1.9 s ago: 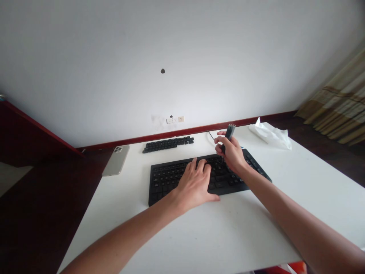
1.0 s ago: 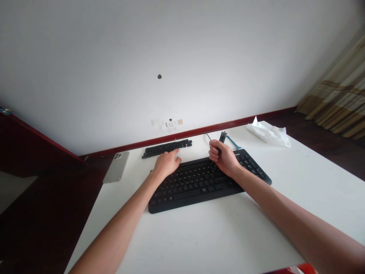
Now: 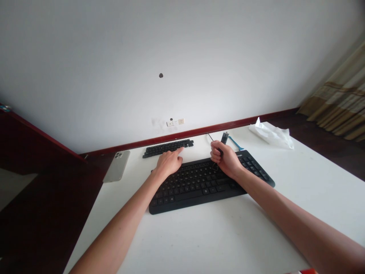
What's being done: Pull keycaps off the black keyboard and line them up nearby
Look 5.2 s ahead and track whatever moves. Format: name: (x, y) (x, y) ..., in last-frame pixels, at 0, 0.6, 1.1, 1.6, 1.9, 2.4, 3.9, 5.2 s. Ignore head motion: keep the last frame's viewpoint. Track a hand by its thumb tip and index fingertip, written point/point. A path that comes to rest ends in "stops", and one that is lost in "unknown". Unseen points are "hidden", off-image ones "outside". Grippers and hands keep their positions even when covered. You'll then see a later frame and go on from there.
small black keycap: (185, 148) (188, 147) (189, 146) (188, 146) (188, 146) (193, 145) (186, 144) (183, 146)
left hand: (178, 157)/(182, 147) (179, 157)/(187, 148) (180, 156)/(187, 147) (179, 156)/(185, 147) (180, 156)/(186, 148) (186, 154)/(192, 147) (184, 155)/(184, 144) (184, 156)/(182, 148)

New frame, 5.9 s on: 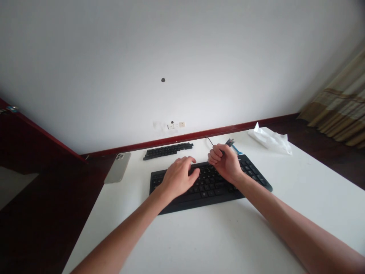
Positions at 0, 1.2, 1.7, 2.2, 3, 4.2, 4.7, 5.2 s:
black handheld prying tool: (226, 147) (220, 152) (216, 155) (211, 165) (215, 163) (219, 174) (233, 158) (229, 154)
left hand: (198, 169)/(196, 164) (220, 204)/(208, 183) (213, 203)/(215, 188) (211, 202)/(216, 189) (206, 190)/(204, 182) (210, 181)/(219, 176) (213, 179)/(220, 171) (211, 185)/(209, 183)
right hand: (215, 146)/(223, 156) (206, 152)/(219, 162) (202, 159)/(214, 168) (198, 170)/(212, 177) (201, 162)/(206, 172) (204, 169)/(214, 183) (218, 152)/(224, 166) (217, 149)/(224, 161)

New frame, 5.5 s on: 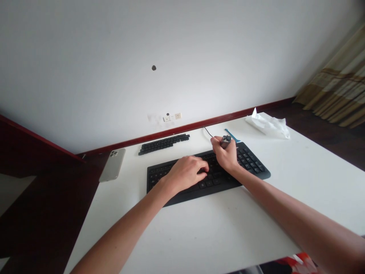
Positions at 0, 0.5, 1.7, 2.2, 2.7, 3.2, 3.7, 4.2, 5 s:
black handheld prying tool: (225, 142) (223, 142) (224, 142) (225, 137) (221, 134) (225, 137) (219, 139) (211, 149) (222, 190)
small black keycap: (202, 170) (179, 151) (173, 146) hidden hidden hidden hidden hidden hidden
left hand: (205, 172)/(207, 173) (177, 151)/(180, 147) (174, 147)/(176, 146) (214, 170)/(206, 159) (222, 191)/(209, 171) (222, 190)/(209, 173) (212, 183)/(203, 170) (218, 197)/(212, 162) (213, 181)/(210, 159)
right hand: (213, 138)/(221, 150) (211, 139)/(220, 151) (211, 139)/(219, 151) (213, 134)/(215, 146) (209, 137)/(210, 140) (212, 134)/(222, 145) (205, 138)/(217, 149) (197, 150)/(211, 160) (203, 188)/(220, 192)

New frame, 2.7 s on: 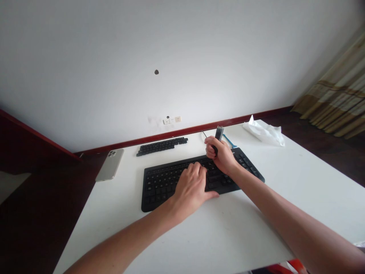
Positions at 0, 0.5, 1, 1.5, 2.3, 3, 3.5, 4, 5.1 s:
black handheld prying tool: (217, 139) (221, 142) (216, 143) (208, 153) (216, 193) (215, 166) (223, 175) (225, 180) (216, 152)
left hand: (217, 195)/(206, 175) (217, 195)/(205, 177) (207, 187)/(200, 174) (213, 200)/(209, 166) (209, 185)/(207, 163) (211, 184)/(207, 164) (207, 177)/(211, 166) (209, 176)/(214, 167) (175, 152)/(175, 154)
right hand: (206, 142)/(207, 144) (209, 139)/(218, 150) (202, 142)/(213, 153) (194, 153)/(207, 163) (198, 191)/(214, 195) (198, 162)/(208, 176) (202, 163)/(209, 179) (205, 165)/(210, 180) (208, 144)/(216, 153)

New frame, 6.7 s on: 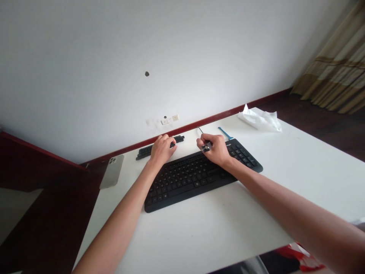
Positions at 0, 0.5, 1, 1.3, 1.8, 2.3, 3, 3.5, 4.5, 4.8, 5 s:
black handheld prying tool: (207, 146) (213, 129) (211, 134) (222, 125) (228, 140) (232, 143) (212, 148) (220, 142) (224, 145) (218, 145) (222, 141)
left hand: (176, 146)/(176, 145) (221, 183)/(212, 164) (228, 183)/(216, 163) (228, 183)/(215, 163) (229, 183)/(215, 165) (229, 182)/(214, 165) (226, 182)/(209, 162) (224, 180)/(206, 156) (221, 179)/(212, 168) (229, 185)/(212, 168) (229, 185)/(211, 168)
right hand: (199, 141)/(207, 148) (202, 128)/(203, 135) (201, 132)/(206, 140) (208, 127)/(220, 134) (214, 138)/(227, 147) (216, 141)/(229, 152) (198, 147)/(203, 158) (206, 144)/(218, 153) (210, 146)/(220, 156) (206, 146)/(211, 152) (211, 144)/(218, 149)

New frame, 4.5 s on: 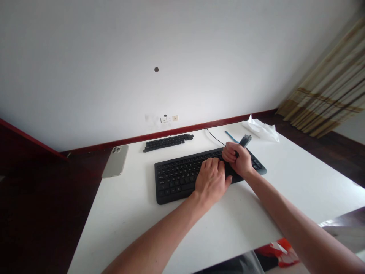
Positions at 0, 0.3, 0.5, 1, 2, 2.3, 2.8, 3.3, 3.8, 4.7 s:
black handheld prying tool: (242, 145) (236, 144) (239, 141) (242, 147) (235, 156) (237, 152) (246, 147) (250, 140) (242, 129) (236, 130)
left hand: (232, 177)/(224, 166) (241, 182)/(224, 166) (241, 182)/(223, 166) (238, 181)/(223, 167) (233, 181)/(226, 159) (233, 181)/(225, 160) (228, 165)/(226, 162) (229, 165)/(228, 164) (229, 163)/(228, 164) (230, 168)/(227, 163)
right hand: (227, 145)/(236, 155) (223, 144)/(227, 151) (228, 143)/(234, 148) (231, 144)/(236, 154) (224, 150)/(230, 163) (226, 146)/(230, 158) (233, 140)/(239, 153) (238, 134)/(244, 146) (232, 123)/(238, 133) (228, 127)/(228, 137)

